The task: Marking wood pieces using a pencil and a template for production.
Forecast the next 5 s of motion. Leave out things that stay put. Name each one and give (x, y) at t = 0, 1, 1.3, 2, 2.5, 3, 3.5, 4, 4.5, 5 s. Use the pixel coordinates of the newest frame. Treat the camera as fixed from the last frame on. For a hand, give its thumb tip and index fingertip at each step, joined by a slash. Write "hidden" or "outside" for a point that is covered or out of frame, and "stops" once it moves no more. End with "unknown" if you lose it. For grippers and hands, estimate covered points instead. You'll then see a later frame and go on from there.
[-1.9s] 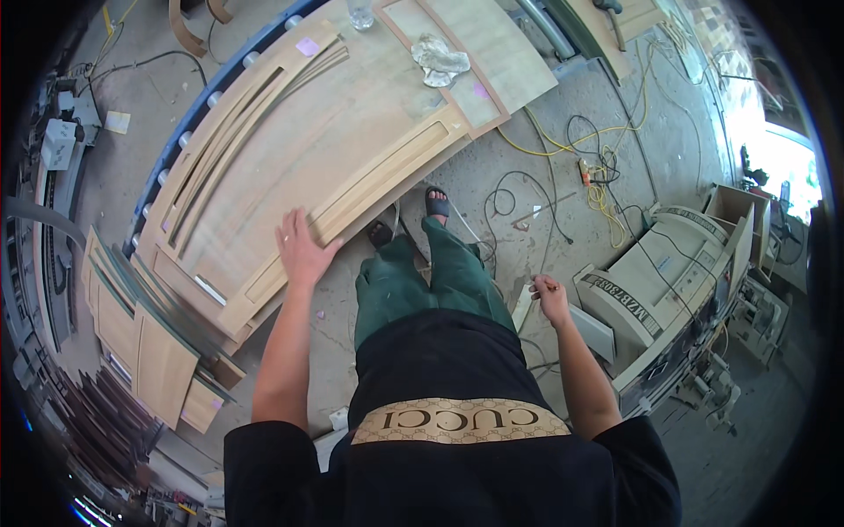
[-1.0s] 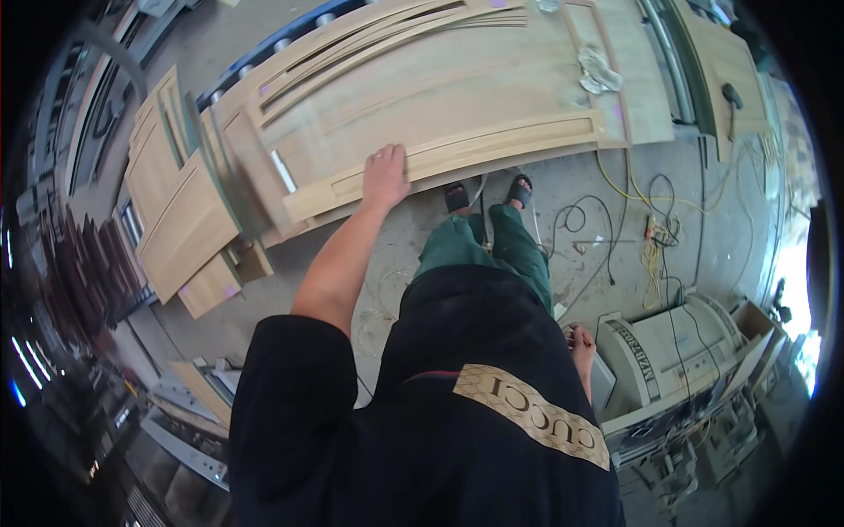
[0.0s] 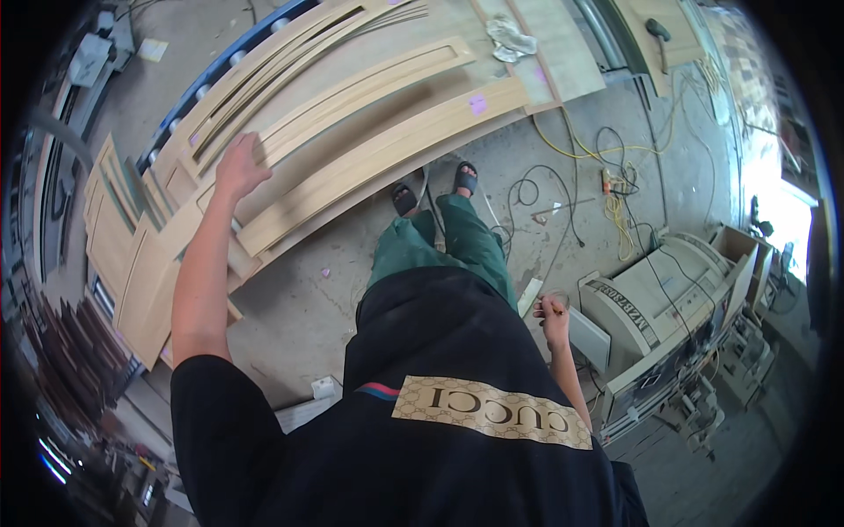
yellow pencil: (550, 306) (548, 334) (558, 319) (562, 298) (554, 303) (543, 293) (559, 269) (584, 150) (473, 89) (487, 89)
slotted wooden template frame: (301, 125) (352, 109) (351, 109) (335, 101) (357, 94) (349, 100) stops
long veneered board: (303, 129) (354, 111) stops
left hand: (268, 171)/(258, 134) (312, 147)/(306, 119) (307, 140)/(305, 121) (303, 121)/(301, 104) (316, 134)/(307, 110) (417, 166)/(402, 125) (477, 119)/(476, 100) (445, 143)/(428, 104) (405, 226)/(366, 216) (357, 216)/(323, 187)
right hand: (544, 297)/(537, 297) (549, 323)/(543, 324) (554, 309)/(547, 308) (557, 289)/(551, 289) (550, 297)/(544, 296) (542, 286)/(535, 282) (555, 260)/(549, 258) (571, 148)/(572, 149) (489, 128)/(463, 94) (505, 128)/(473, 95)

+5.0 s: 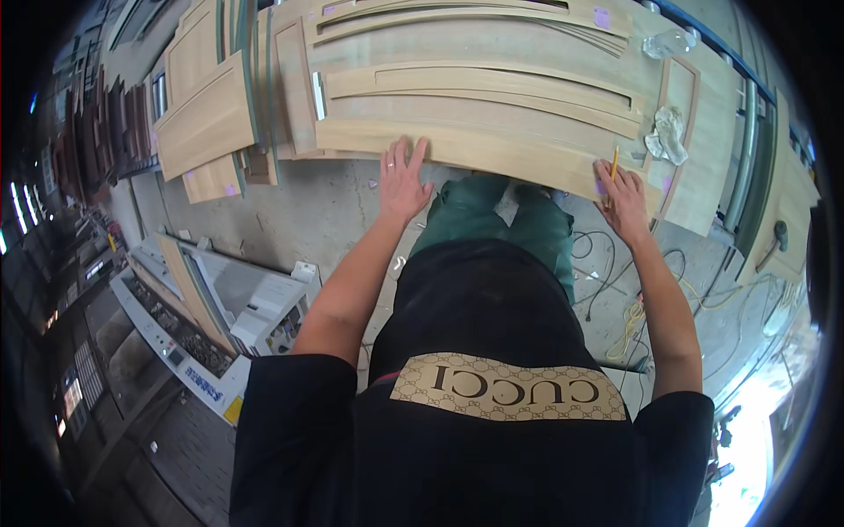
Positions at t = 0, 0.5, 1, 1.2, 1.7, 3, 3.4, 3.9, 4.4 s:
yellow pencil: (615, 165) (611, 202) (605, 183) (606, 178) (609, 185) (579, 290) (580, 294) (575, 291) (589, 282)
long veneered board with purple sticker: (481, 149) (499, 176) (492, 168) (488, 163) (489, 159) (502, 156) (493, 152) (480, 146) (476, 148)
left hand: (430, 182)/(419, 139) (415, 168)/(437, 134) (411, 174)/(432, 134) (408, 173)/(427, 134) (406, 170)/(426, 132) (431, 171)/(448, 128) (433, 164)/(444, 126) (435, 157)/(448, 120) (447, 150)/(435, 111)
right hand: (603, 205)/(600, 161) (594, 232)/(599, 189) (589, 207)/(595, 168) (585, 201)/(596, 169) (587, 188)/(601, 170) (572, 289)/(578, 284) (572, 290)/(579, 284) (568, 284)/(572, 277) (589, 269)/(590, 262)

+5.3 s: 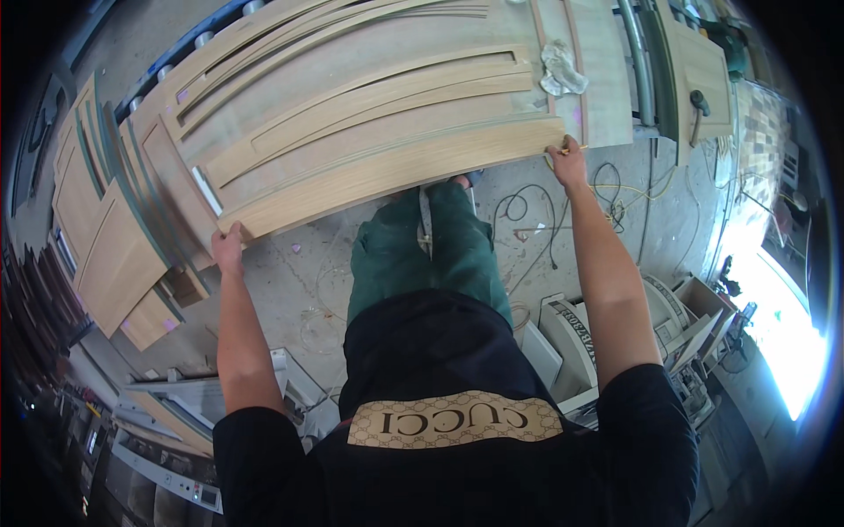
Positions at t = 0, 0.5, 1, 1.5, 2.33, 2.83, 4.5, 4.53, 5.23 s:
yellow pencil: (559, 150) (526, 231) (515, 238) (533, 246) (557, 215) (645, 153) (609, 154) (603, 155) (573, 143)
slotted wooden template frame: (310, 37) (310, 37) (310, 37) (318, 30) (342, 54) (391, 145) (466, 175) (455, 176) (388, 174)
left hand: (241, 221)/(231, 226) (366, 123)/(365, 70) (371, 121)/(373, 80) (334, 40)/(327, 24) (362, 50)/(351, 44) (473, 117)/(439, 113) (375, 228)/(367, 182) (371, 226)/(362, 180) (350, 208)/(344, 163)
right hand: (549, 145)/(566, 135) (504, 239)/(516, 218) (497, 241)/(505, 229) (525, 243)/(526, 232) (545, 211)/(545, 199) (623, 155)/(634, 128) (635, 135)/(625, 127) (622, 135)/(615, 127) (559, 139)/(564, 131)

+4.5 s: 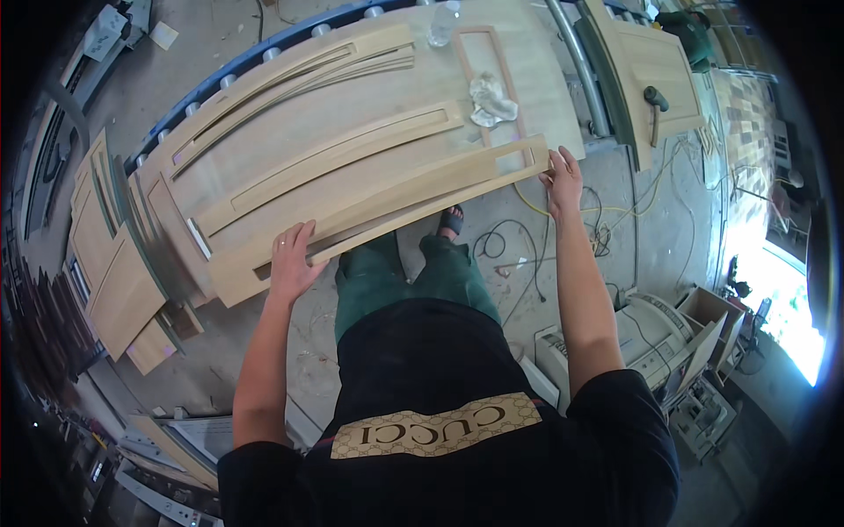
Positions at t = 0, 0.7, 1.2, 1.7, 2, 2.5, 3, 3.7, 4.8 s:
yellow pencil: (550, 177) (527, 172) (516, 175) (516, 175) (524, 172) (525, 174) (528, 170) (517, 174) (518, 180)
slotted wooden template frame: (389, 211) (349, 215) (362, 205) (351, 209) (349, 215) (344, 216) (350, 216) (359, 207) (372, 209)
left hand: (326, 258)/(315, 219) (317, 245)/(310, 206) (311, 246)/(304, 208) (308, 245)/(301, 212) (315, 241)/(303, 208) (220, 270)/(217, 271) (223, 266)/(219, 269) (221, 266)/(218, 270) (369, 226)/(352, 189)
right hand: (565, 153)/(562, 147) (512, 169)/(519, 161) (501, 171)/(511, 161) (504, 172)/(512, 160) (512, 169)/(517, 161) (509, 169)/(514, 160) (514, 169)/(521, 159) (501, 170)/(510, 161) (500, 174)/(508, 165)

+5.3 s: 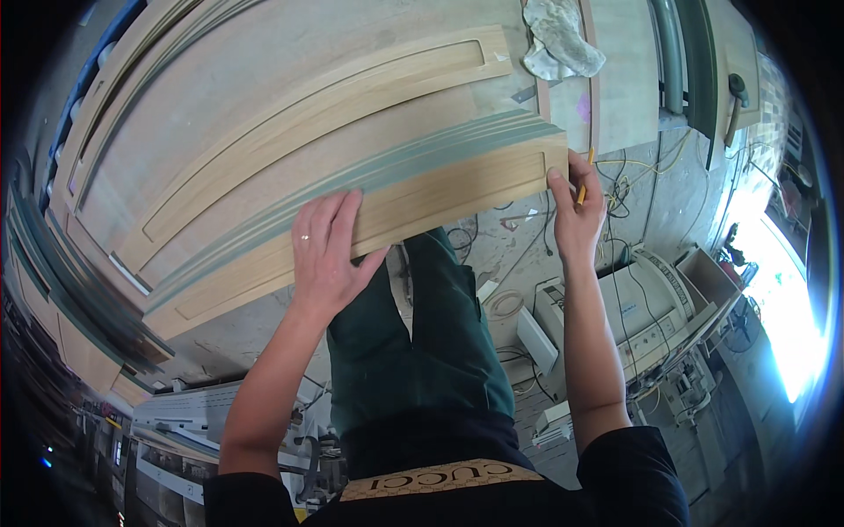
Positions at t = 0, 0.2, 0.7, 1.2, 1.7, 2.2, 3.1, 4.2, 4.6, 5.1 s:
yellow pencil: (585, 178) (583, 180) (579, 184) (577, 184) (577, 186) (574, 187) (562, 183) (559, 184) (565, 184) (583, 184)
slotted wooden template frame: (376, 216) (386, 216) (409, 208) (418, 206) (417, 205) (426, 201) (473, 183) (469, 191) (462, 192) (386, 210)
left hand: (376, 248)/(357, 192) (371, 251)/(352, 200) (366, 258)/(344, 207) (357, 264)/(336, 209) (357, 264)/(336, 209) (373, 260)/(345, 201) (483, 205)/(501, 139) (486, 204)/(499, 136) (492, 204)/(506, 137) (405, 239)/(389, 171)
right hand: (554, 172)/(562, 153) (551, 176)/(560, 158) (550, 185)/(560, 165) (545, 187)/(557, 167) (545, 189)/(557, 167) (542, 186)/(553, 166) (532, 183)/(546, 167) (529, 183)/(543, 165) (530, 182)/(547, 164) (561, 171)/(569, 155)

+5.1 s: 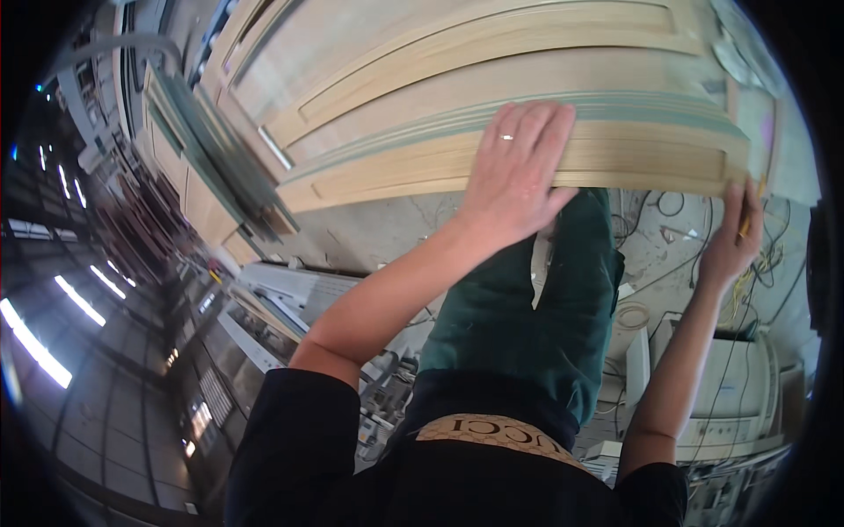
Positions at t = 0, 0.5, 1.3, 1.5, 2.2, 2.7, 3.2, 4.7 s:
yellow pencil: (750, 213) (770, 221) hidden hidden hidden hidden hidden hidden
slotted wooden template frame: (554, 153) (455, 162) (445, 170) (445, 169) (441, 167) (443, 168) (450, 170) (424, 163)
left hand: (565, 188)/(565, 107) (332, 212)/(304, 168) (313, 213)/(293, 179) (313, 213)/(293, 179) (312, 210)/(294, 176) (319, 214)/(294, 175) (289, 180)/(292, 165) (291, 196)/(293, 193)
right hand: (734, 188)/(745, 175) (761, 197)/(769, 182) (774, 204)/(781, 191) (774, 203)/(781, 191) (774, 200)/(781, 187) (773, 200)/(778, 187) (764, 204)/(771, 189) (759, 184)/(766, 168)

